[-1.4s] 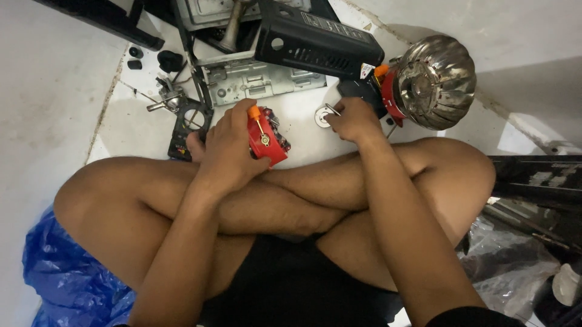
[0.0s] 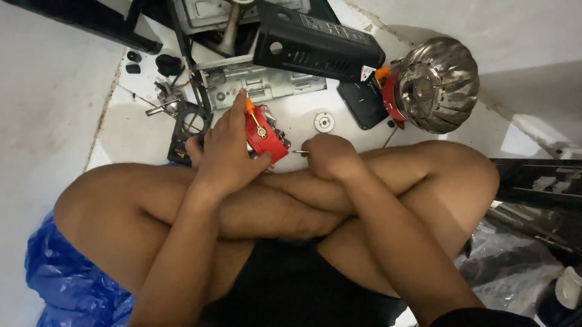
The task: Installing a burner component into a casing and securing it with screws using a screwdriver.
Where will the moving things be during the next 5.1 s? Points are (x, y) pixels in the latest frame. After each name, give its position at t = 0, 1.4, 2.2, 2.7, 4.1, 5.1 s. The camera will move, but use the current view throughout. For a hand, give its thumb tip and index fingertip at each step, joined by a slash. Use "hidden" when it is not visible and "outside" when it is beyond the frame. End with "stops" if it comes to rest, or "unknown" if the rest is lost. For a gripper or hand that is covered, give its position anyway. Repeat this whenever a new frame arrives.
red camping stove with steel windshield and orange knob: (262, 136) (268, 141) (267, 139) (256, 132) (181, 268) (139, 158)
black-handled screwdriver: (305, 152) (305, 124) (306, 124) (335, 102) (405, 112) (300, 155)
left hand: (267, 161)/(238, 93) (276, 169)/(250, 99) (272, 160)/(247, 103) (261, 132)/(230, 105) (157, 288)/(130, 270) unknown
right hand: (316, 156)/(309, 154) (290, 124)/(289, 122) (293, 128)/(287, 129) (326, 105)/(321, 100) (395, 123)/(390, 113) (308, 162)/(312, 152)

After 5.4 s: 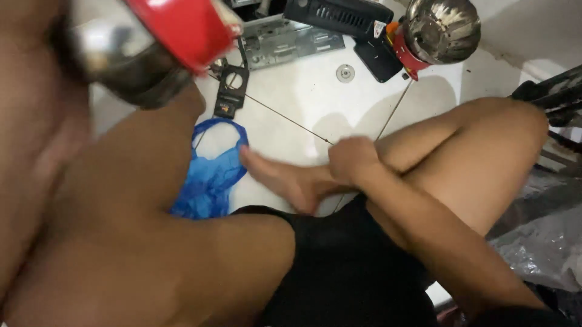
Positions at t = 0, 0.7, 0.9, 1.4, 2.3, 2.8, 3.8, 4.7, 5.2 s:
red camping stove with steel windshield and orange knob: (150, 44) (284, 57) (279, 63) (265, 78) (273, 68) (266, 68) (278, 68) stops
black-handled screwdriver: (331, 144) (334, 158) (332, 140) (315, 147) (323, 71) (323, 85) (353, 69) (346, 68) (332, 74)
round silver metal disc: (345, 73) (345, 73) (345, 73) (345, 73) (345, 73) (345, 73) (345, 73) (326, 74) (320, 76)
left hand: (64, 4)/(71, 1) (264, 36)/(273, 14) (261, 55)/(269, 33) (256, 78)/(265, 63) (268, 85)/(278, 76) (270, 86)/(280, 81) (267, 89)/(280, 83) (266, 88)/(281, 83) (264, 84)/(279, 79)
right hand: (338, 161)/(343, 158) (338, 172)/(346, 167) (334, 150)/(333, 140) (318, 150)/(319, 148) (304, 77)/(306, 80) (301, 80)/(306, 81) (334, 84)/(349, 65) (328, 71)/(333, 68) (317, 76)/(320, 74)

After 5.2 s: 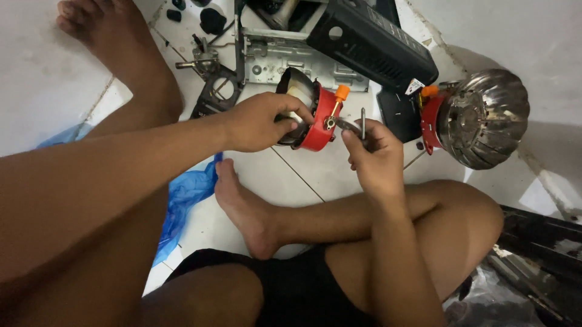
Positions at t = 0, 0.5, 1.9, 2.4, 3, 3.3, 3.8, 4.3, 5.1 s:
black-handled screwdriver: (364, 138) (362, 141) (364, 125) (377, 128) (366, 130) (361, 129) (356, 130) (356, 133) (345, 147)
round silver metal disc: (346, 125) (335, 123) (333, 132) (351, 132) (340, 123) (334, 122) (328, 123) (328, 123) (315, 142)
left hand: (291, 125)/(308, 124) (290, 126)/(307, 126) (290, 136)/(291, 136) (293, 138)/(290, 132) (295, 130)/(319, 90) (309, 142)/(326, 106) (315, 139)/(331, 106) (314, 138)/(331, 111) (301, 156)/(318, 130)
right hand: (348, 134)/(351, 132) (352, 137)/(348, 121) (339, 123)/(347, 103) (359, 116)/(367, 94) (349, 124)/(351, 110) (344, 127)/(345, 110) (337, 126)/(338, 114) (335, 126)/(338, 116) (323, 145)/(329, 137)

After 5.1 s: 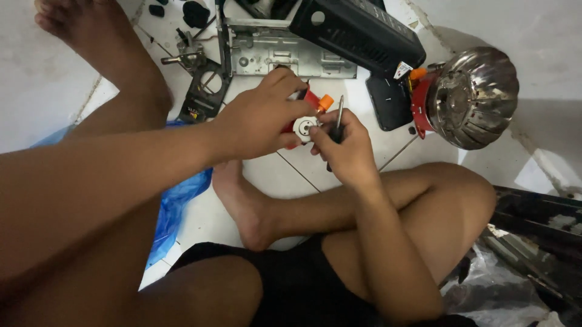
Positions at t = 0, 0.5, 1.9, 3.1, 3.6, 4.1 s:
black-handled screwdriver: (336, 132) (335, 138) (331, 139) (415, 119) (398, 108) (397, 106)
right hand: (314, 131)/(320, 122) (315, 134)/(321, 129) (312, 134)/(317, 139) (403, 117)/(402, 114) (389, 105)/(393, 101) (388, 101)/(391, 95)

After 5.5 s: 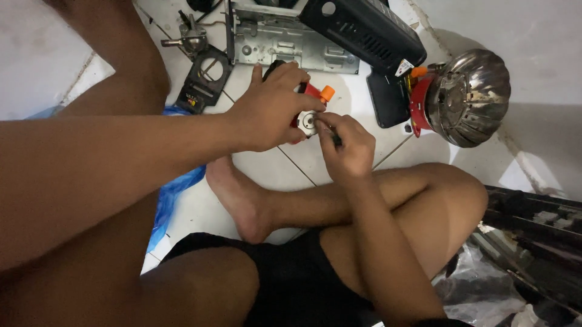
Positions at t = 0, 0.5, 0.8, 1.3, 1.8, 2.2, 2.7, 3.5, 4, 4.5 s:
black-handled screwdriver: (334, 136) (329, 133) (327, 132) (329, 131) (330, 131) (346, 130) (365, 123) (395, 111) (358, 116) (344, 121)
right hand: (319, 120)/(317, 116) (320, 126)/(318, 114) (319, 126)/(319, 114) (314, 122)/(319, 114) (313, 121)/(319, 117) (335, 137)/(342, 110) (366, 147)/(364, 114) (426, 108)/(423, 84) (367, 114)/(378, 97) (339, 123)/(360, 101)

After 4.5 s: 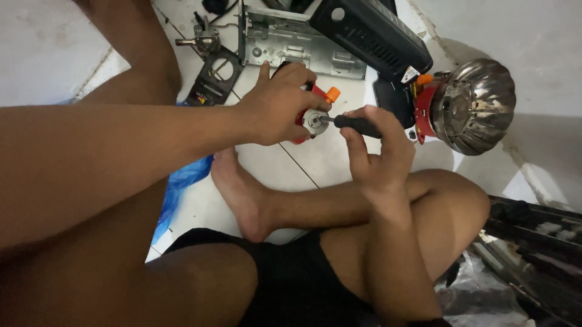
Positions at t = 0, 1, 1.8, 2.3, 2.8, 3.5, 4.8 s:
right hand: (344, 126)/(366, 105) (356, 124)/(359, 104) (355, 132)/(361, 101) (358, 131)/(369, 99) (351, 130)/(353, 108) (345, 127)/(365, 115) (340, 127)/(350, 119)

